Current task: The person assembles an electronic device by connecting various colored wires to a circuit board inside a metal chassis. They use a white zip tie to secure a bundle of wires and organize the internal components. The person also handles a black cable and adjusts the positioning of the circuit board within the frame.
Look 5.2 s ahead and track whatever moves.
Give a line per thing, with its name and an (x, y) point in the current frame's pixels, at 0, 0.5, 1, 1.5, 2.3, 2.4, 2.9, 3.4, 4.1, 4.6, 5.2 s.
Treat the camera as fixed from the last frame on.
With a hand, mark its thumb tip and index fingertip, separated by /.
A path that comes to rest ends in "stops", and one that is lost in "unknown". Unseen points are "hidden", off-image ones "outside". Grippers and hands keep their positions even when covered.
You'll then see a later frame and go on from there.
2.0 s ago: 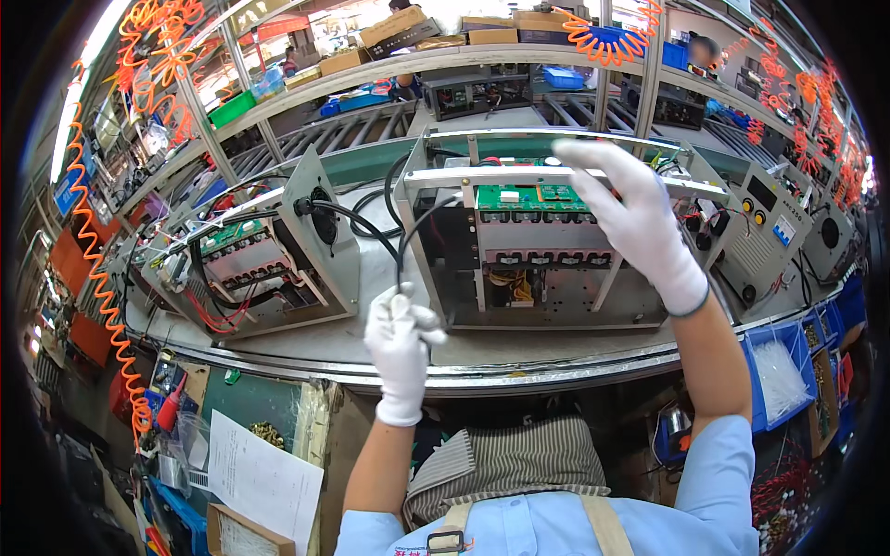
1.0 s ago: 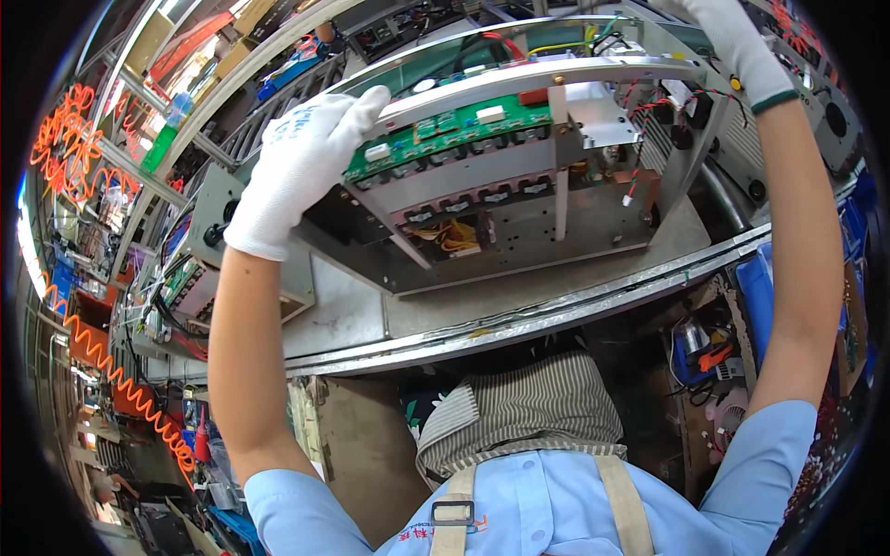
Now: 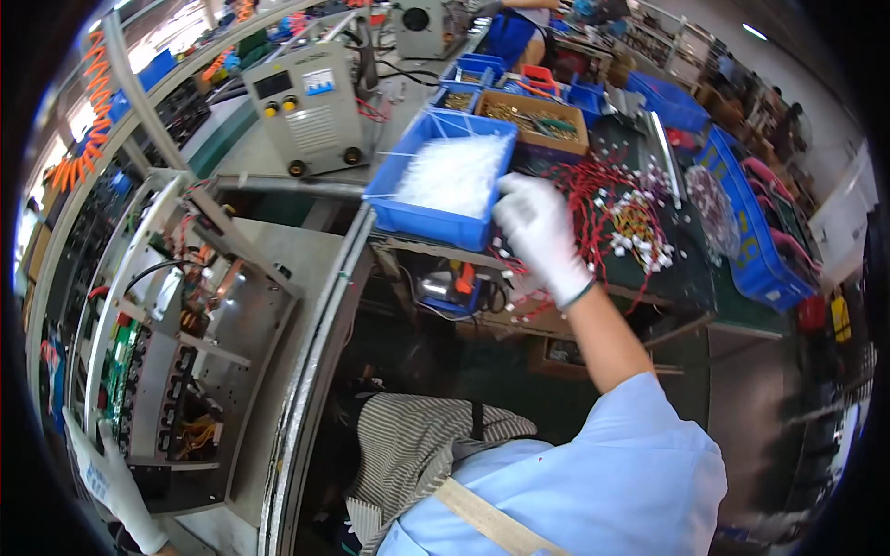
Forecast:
red and black twisted wire: hidden hidden (602, 152) (166, 405) (122, 478) (125, 483) outside (237, 520) (242, 518) hidden outside
left hand: (93, 426)/(63, 405) (103, 443)/(70, 411) (103, 454)/(62, 428) (203, 428)/(145, 397) (186, 516)/(189, 474) (188, 516)/(192, 473) (265, 512)/(251, 504) (220, 453)/(220, 454) (227, 447)/(224, 451) outside (137, 475)/(163, 473)
right hand: (501, 205)/(501, 195) (567, 170)/(564, 165) (604, 59)/(603, 59) (184, 369)/(149, 384) (271, 487)/(252, 469) (271, 504)/(264, 493) (262, 496)/(279, 508) (301, 268)/(292, 244) (289, 257)/(285, 241) (296, 323)/(281, 313) (78, 421)/(72, 415)

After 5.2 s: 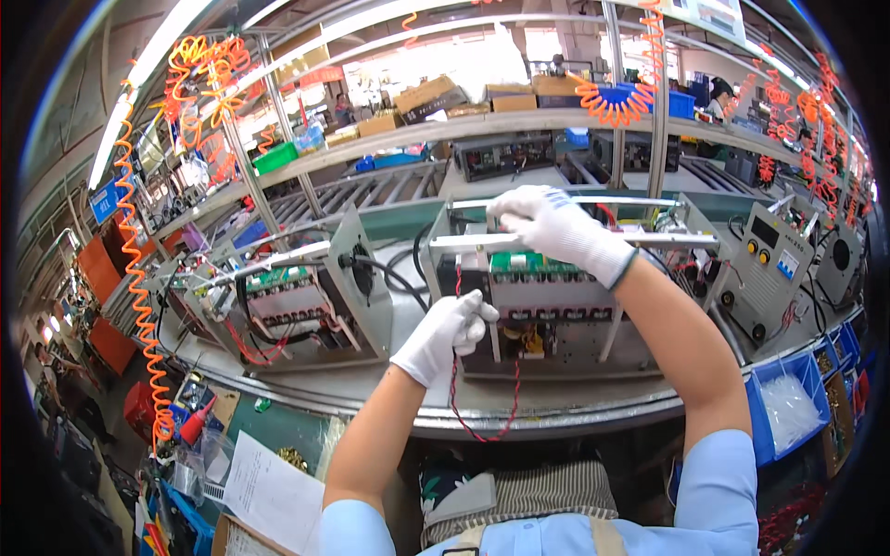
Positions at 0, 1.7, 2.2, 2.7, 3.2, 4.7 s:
red and black twisted wire: (473, 432) hidden hidden (483, 290) stops
red and blue twisted wire: hidden hidden hidden (653, 402) (587, 400) (663, 317)
left hand: (476, 292)/(493, 319) (485, 251)/(474, 217) (482, 254)/(471, 217) (612, 425)/(608, 367) (582, 390)/(584, 407) (590, 382)/(591, 380)

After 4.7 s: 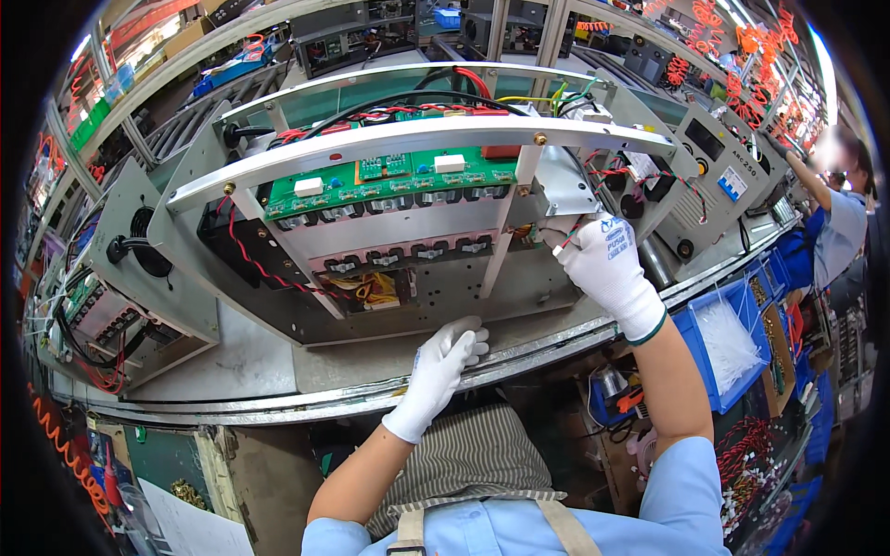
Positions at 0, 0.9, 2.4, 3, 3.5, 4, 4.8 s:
red and blue twisted wire: (570, 239) hidden (562, 315) (563, 328) (590, 323) (568, 346) (561, 322)
white zip tie: hidden hidden (529, 375) (533, 357) (596, 379) (551, 393) (549, 395)
left hand: (471, 333)/(473, 321) (182, 514)/(179, 510) (509, 411)/(498, 411) (525, 395)/(526, 389) (590, 395)/(592, 363) (540, 314)/(563, 321) (556, 356)/(559, 352)
right hand: (555, 242)/(559, 238) (549, 315)/(539, 301) (546, 403)/(541, 367) (561, 412)/(579, 356) (627, 399)/(599, 396) (594, 418)/(560, 415) (543, 431)/(523, 414)

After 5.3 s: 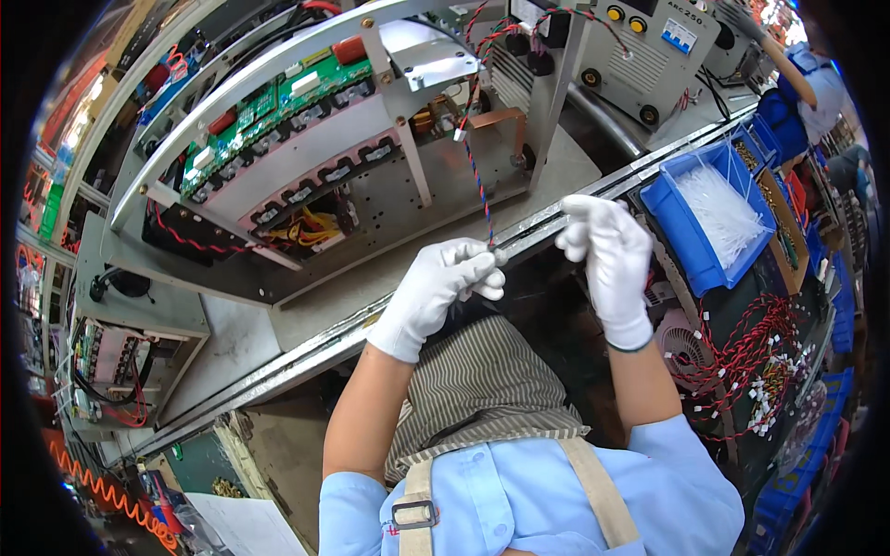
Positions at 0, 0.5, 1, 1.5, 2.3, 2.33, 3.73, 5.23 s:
red and blue twisted wire: (483, 197) (467, 191) (433, 196) (427, 193) (451, 211) (450, 207) (447, 200) (406, 200)
white zip tie: (501, 257) (479, 235) (449, 227) (424, 234) (458, 261) (458, 261) (460, 235) (466, 131)
left hand: (491, 255)/(498, 261) (449, 249)/(446, 249) (412, 249)/(402, 257) (406, 253)/(411, 270) (434, 273)/(439, 274) (434, 277)/(438, 274) (431, 285)/(424, 279) (366, 233)/(366, 244)
right hand: (589, 215)/(564, 210) (508, 213)/(491, 204) (466, 200)/(435, 203) (417, 233)/(403, 243) (509, 188)/(484, 190) (523, 202)/(495, 206) (463, 228)/(447, 231) (462, 173)/(442, 152)

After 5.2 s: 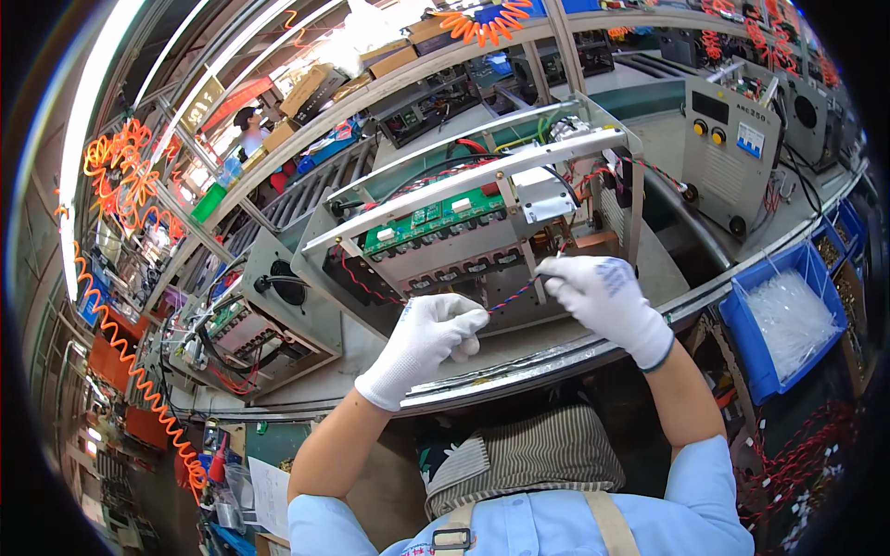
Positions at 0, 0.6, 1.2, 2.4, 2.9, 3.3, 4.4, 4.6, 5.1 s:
red and blue twisted wire: (515, 295) (474, 301) (514, 279) (504, 296) (487, 302) (485, 304) (554, 272) stops
white zip tie: (559, 252) (476, 302) (594, 290) (504, 304) (494, 304) (492, 305) hidden hidden hidden
left hand: (484, 311)/(484, 319) (464, 314)/(466, 314) (482, 293)/(478, 287) (480, 321)/(486, 306) (475, 311)/(484, 300) (473, 328)/(465, 310) (485, 308)/(461, 267) (482, 307)/(461, 267) (482, 322)/(482, 312)
right hand: (553, 281)/(543, 265) (488, 303)/(485, 299) (567, 252)/(557, 264) (516, 278)/(503, 277) (494, 301)/(488, 287) (489, 297)/(484, 300) (499, 308)/(486, 284) (504, 312)/(482, 287) (499, 320)/(490, 308)

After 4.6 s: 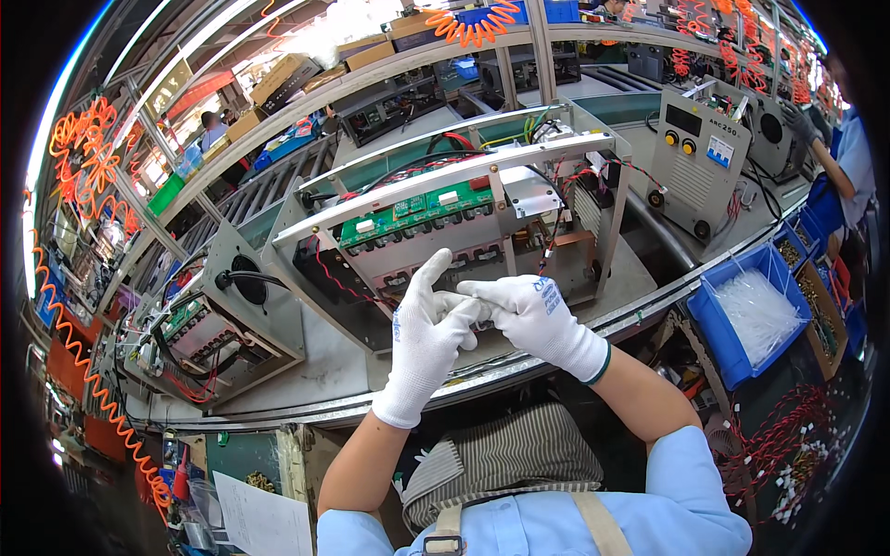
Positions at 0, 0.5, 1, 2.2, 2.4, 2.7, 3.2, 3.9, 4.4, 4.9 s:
red and blue twisted wire: (540, 268) (541, 269) (538, 280) (548, 294) stops
bunch of white zip ties: hidden hidden hidden hidden hidden (779, 269) (600, 352) (484, 350) (455, 294) (371, 105)
left hand: (472, 302)/(445, 261) (472, 317)/(471, 306) (492, 342)/(491, 336) (467, 430)/(464, 430) (471, 434)/(466, 434) (487, 427)/(482, 414) (554, 409)/(541, 307) (433, 374)/(447, 353) (414, 310)/(426, 290) (357, 146)/(375, 132)
right hand: (489, 307)/(467, 282) (484, 316)/(474, 303) (495, 347)/(482, 335) (746, 286)/(748, 273) (739, 280)/(741, 274) (784, 270)/(786, 269) (637, 335)/(626, 318) (523, 323)/(516, 320) (473, 164)/(461, 133) (425, 99)/(426, 94)

